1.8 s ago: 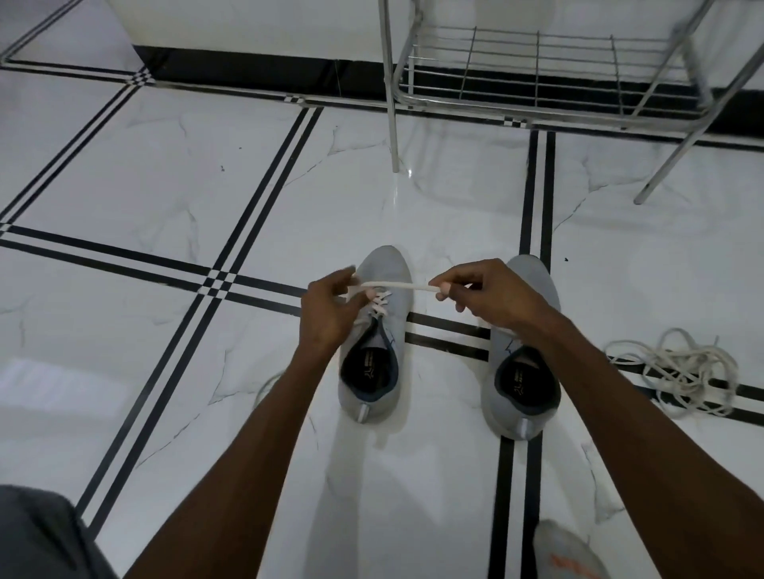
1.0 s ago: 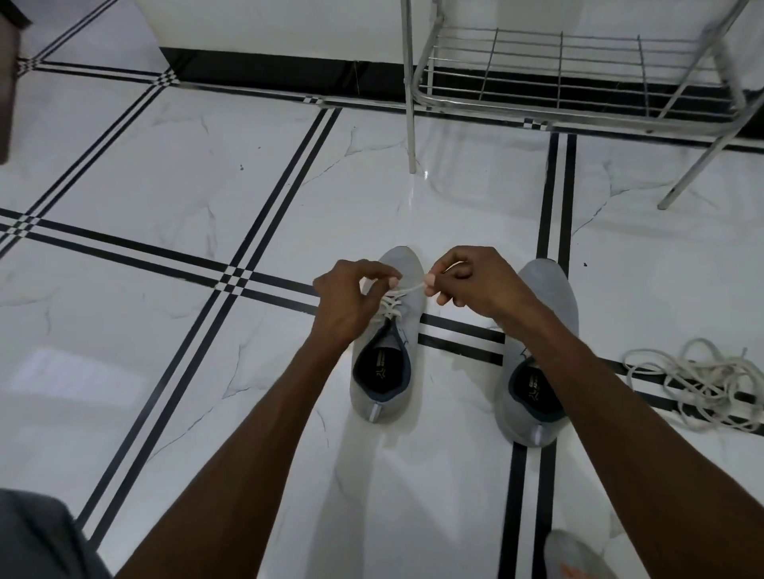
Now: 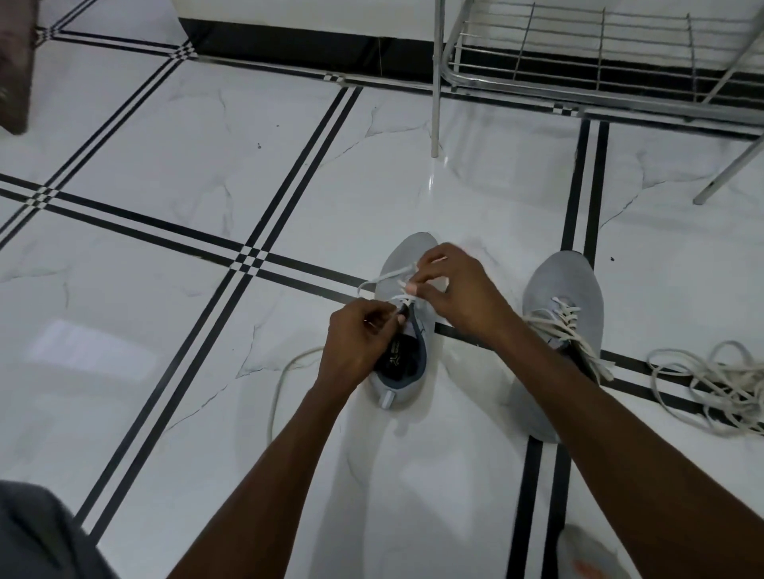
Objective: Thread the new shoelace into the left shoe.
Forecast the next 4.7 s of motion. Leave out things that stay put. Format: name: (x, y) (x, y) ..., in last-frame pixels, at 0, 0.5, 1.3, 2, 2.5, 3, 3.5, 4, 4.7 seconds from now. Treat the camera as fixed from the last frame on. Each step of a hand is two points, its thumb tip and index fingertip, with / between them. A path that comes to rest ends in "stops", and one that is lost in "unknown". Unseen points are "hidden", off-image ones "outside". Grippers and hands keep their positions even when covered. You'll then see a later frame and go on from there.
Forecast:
white shoelace: (399, 282) (392, 293) (399, 287) (408, 287) (406, 291) (409, 292) (407, 300) (401, 306) (408, 297)
left hand: (401, 315)/(395, 310) (385, 310)/(389, 312) (387, 306)/(394, 308) (391, 310)/(398, 309) (377, 309)/(383, 312) (393, 311)/(397, 307) (378, 313)/(384, 312) (368, 319)/(374, 321) (374, 251)/(383, 257)
right hand: (410, 286)/(410, 286) (406, 304)/(401, 307) (400, 310)/(403, 321) (394, 312)/(410, 317) (405, 311)/(410, 327) (403, 311)/(409, 323) (408, 311)/(411, 319) (409, 316)/(411, 319) (427, 262)/(420, 289)

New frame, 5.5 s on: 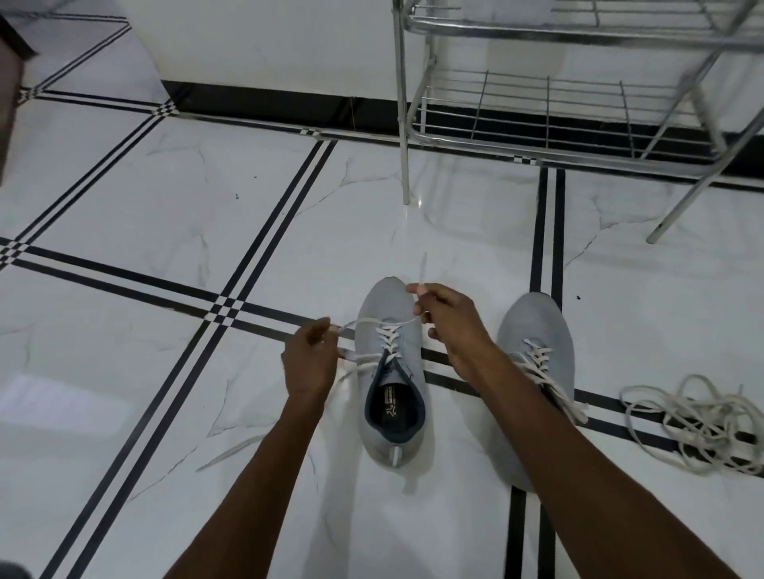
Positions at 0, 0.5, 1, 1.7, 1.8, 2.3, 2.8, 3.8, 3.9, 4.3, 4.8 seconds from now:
gray sneaker: (392, 371) (390, 370) (392, 370) (390, 368) (390, 367) (390, 368) (391, 358) (394, 357) (394, 357) (396, 357) (400, 357)
white shoelace: (384, 337) (385, 336) (389, 340) (385, 342) (384, 340) (388, 341) (391, 348) (396, 350) (396, 348) (397, 348) (403, 346)
left hand: (335, 327)/(332, 322) (360, 287)/(366, 285) (385, 358)/(394, 348) (393, 358)/(383, 353) (392, 355)/(381, 350) (397, 358)/(390, 359) (393, 359)/(396, 373) (394, 359)/(395, 368) (395, 359)/(395, 366) (395, 359)/(398, 368) (385, 357)/(384, 365)
right hand: (421, 292)/(408, 289) (388, 346)/(396, 325) (412, 368)/(407, 364) (412, 362)/(409, 357) (412, 362)/(408, 357) (411, 353)/(408, 358) (483, 349)/(481, 349) (452, 371)/(451, 365) (409, 362)/(412, 355) (419, 366)/(418, 345) (435, 355)/(434, 356)

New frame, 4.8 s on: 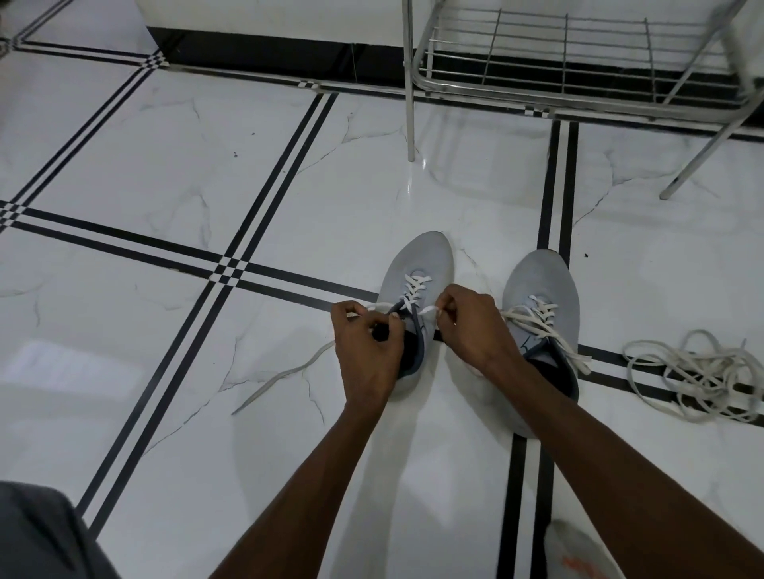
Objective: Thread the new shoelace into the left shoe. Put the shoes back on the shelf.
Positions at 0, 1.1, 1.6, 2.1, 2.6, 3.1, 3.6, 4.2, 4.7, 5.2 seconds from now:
gray sneaker: (408, 313) (410, 319) (410, 319) (410, 319) (410, 319) (410, 319) (414, 320) (443, 311) (471, 210) (565, 45)
gray sneaker: (541, 337) (541, 337) (541, 337) (541, 337) (541, 337) (541, 337) (536, 345) (511, 327) (549, 235) (683, 82)
white shoelace: (411, 302) (416, 285) (420, 285) (415, 288) (413, 290) (418, 293) (422, 302) (453, 294) (491, 185) outside
left hand: (393, 312)/(392, 320) (402, 266)/(418, 264) (410, 281)/(405, 278) (405, 290)/(396, 282) (398, 287)/(405, 271) (387, 289)/(401, 288) (410, 309)/(394, 316) (436, 342)/(430, 317) (455, 254)/(447, 210) (553, 84)/(532, 20)
right hand: (443, 312)/(441, 313) (424, 273)/(411, 280) (419, 275)/(417, 276) (417, 278)/(415, 273) (412, 289)/(423, 285) (429, 292)/(439, 293) (528, 293)/(554, 283) (525, 340)/(539, 329) (567, 289)/(586, 241) (705, 150)/(762, 69)

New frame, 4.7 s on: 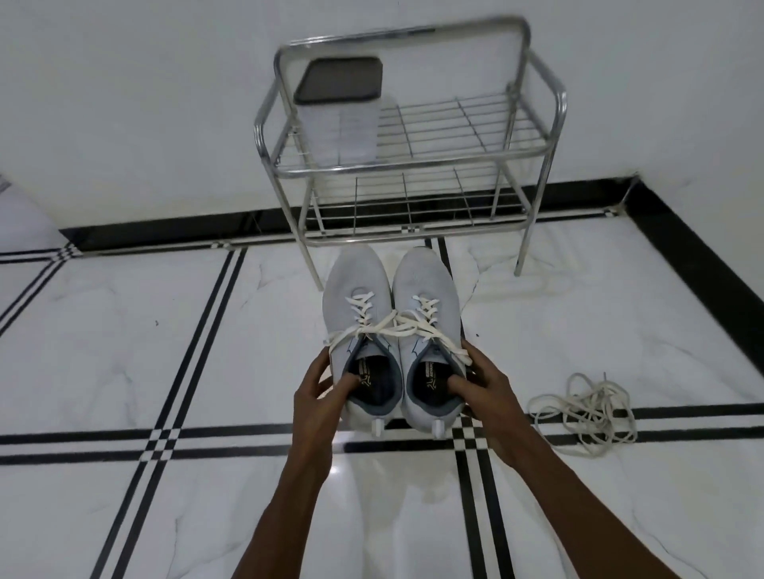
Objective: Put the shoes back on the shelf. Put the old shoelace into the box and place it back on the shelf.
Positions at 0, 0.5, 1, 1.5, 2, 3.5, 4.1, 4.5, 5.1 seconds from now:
gray sneaker: (363, 339) (379, 239) (429, 155) (421, 127) (416, 126) stops
gray sneaker: (429, 340) (458, 243) (505, 150) (487, 121) (479, 116) (476, 124) stops
white shoelace: (364, 326) (381, 207) (442, 86) (450, 44) (442, 50) (423, 47) hidden hidden hidden
clear plastic box: (340, 129) (340, 129) (340, 129) (340, 129) (340, 129) (346, 167) (403, 366) (422, 421) (429, 418)
dark gray box lid: (339, 80) (339, 80) (339, 80) (339, 80) (339, 80) (340, 94) (402, 340) (419, 386) (426, 379)
left hand: (357, 381)/(342, 347) (371, 271)/(348, 233) (424, 136)/(434, 146) (469, 79)/(429, 99) (445, 125)/(423, 107) (313, 126)/(302, 117) (379, 373)/(361, 351) (399, 396)/(382, 400) (408, 394)/(408, 407)
right hand: (448, 385)/(452, 342) (481, 283)/(488, 236) (540, 126)/(538, 131) (524, 51)/(513, 86) (492, 103)/(510, 95) (378, 107)/(393, 106) (437, 360)/(438, 343) (445, 404)/(451, 390) (453, 398)/(453, 392)

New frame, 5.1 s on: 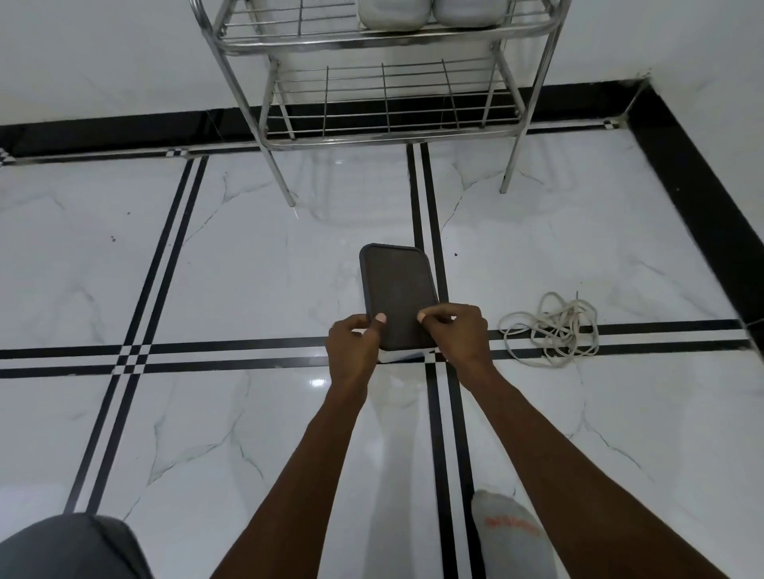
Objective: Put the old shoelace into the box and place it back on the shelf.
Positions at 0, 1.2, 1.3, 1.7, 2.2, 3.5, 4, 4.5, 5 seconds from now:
tangled off-white shoelace bundle: (554, 330) (554, 330) (554, 330) (556, 322) (510, 323) (392, 319) (397, 349) hidden hidden
clear plastic box: (401, 334) (394, 309) (394, 309) (394, 309) (394, 309) (394, 309) (400, 323) (397, 327) (387, 315)
dark gray box lid: (399, 296) (296, 323) (312, 329) (331, 339) (334, 338) (314, 324) (397, 287) (396, 308) (386, 294)
left hand: (379, 310)/(379, 323) (271, 344)/(275, 342) (283, 346)/(287, 346) (309, 358)/(301, 362) (317, 355)/(303, 355) (282, 340)/(287, 339) (356, 295)/(354, 286) (356, 309)/(357, 309) (345, 300)/(347, 298)
right hand: (425, 315)/(425, 308) (457, 317)/(457, 312) (461, 322)/(463, 317) (494, 347)/(526, 309) (518, 342)/(516, 337) (388, 292)/(394, 286) (429, 283)/(429, 299) (422, 298)/(428, 296) (423, 290)/(419, 284)

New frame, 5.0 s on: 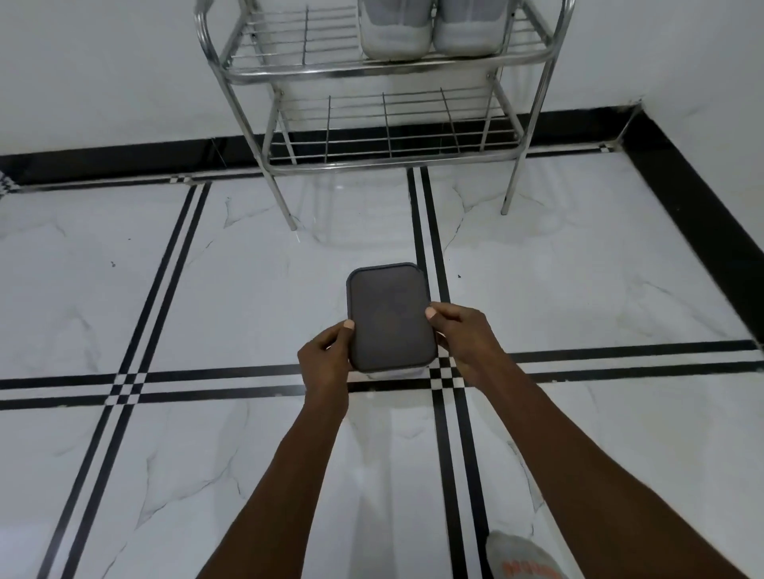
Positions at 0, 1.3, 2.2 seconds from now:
tangled off-white shoelace bundle: hidden (330, 139) (292, 50)
clear plastic box: (392, 339) (326, 151) (293, 66)
dark gray box lid: (390, 318) (295, 87) outside
left hand: (349, 324)/(351, 322) (260, 104)/(250, 106) outside
right hand: (429, 313)/(424, 307) (332, 49)/(330, 57) outside

